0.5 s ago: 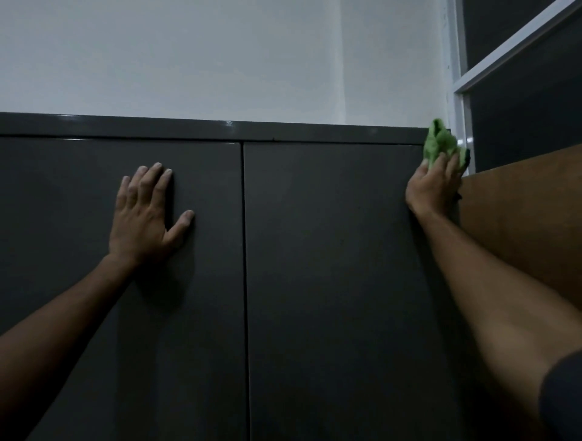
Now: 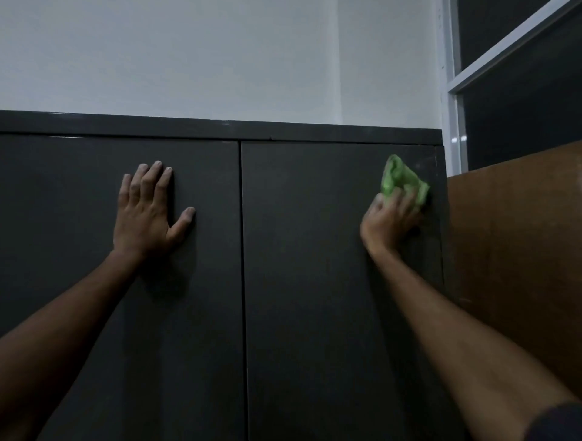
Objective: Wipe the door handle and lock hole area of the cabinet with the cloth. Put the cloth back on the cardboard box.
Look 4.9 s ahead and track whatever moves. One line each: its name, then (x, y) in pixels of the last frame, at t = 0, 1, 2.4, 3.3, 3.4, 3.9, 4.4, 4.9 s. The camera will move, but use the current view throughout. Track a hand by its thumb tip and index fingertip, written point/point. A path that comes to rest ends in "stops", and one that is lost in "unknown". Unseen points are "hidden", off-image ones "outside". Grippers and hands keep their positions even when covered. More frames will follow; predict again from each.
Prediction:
green and grey cloth: (403, 182) (275, 169) outside outside outside outside outside outside
left hand: (189, 208)/(163, 168) (158, 207)/(153, 176) outside outside outside outside outside outside
right hand: (378, 199)/(390, 195) (259, 198)/(273, 174) outside outside outside outside outside outside

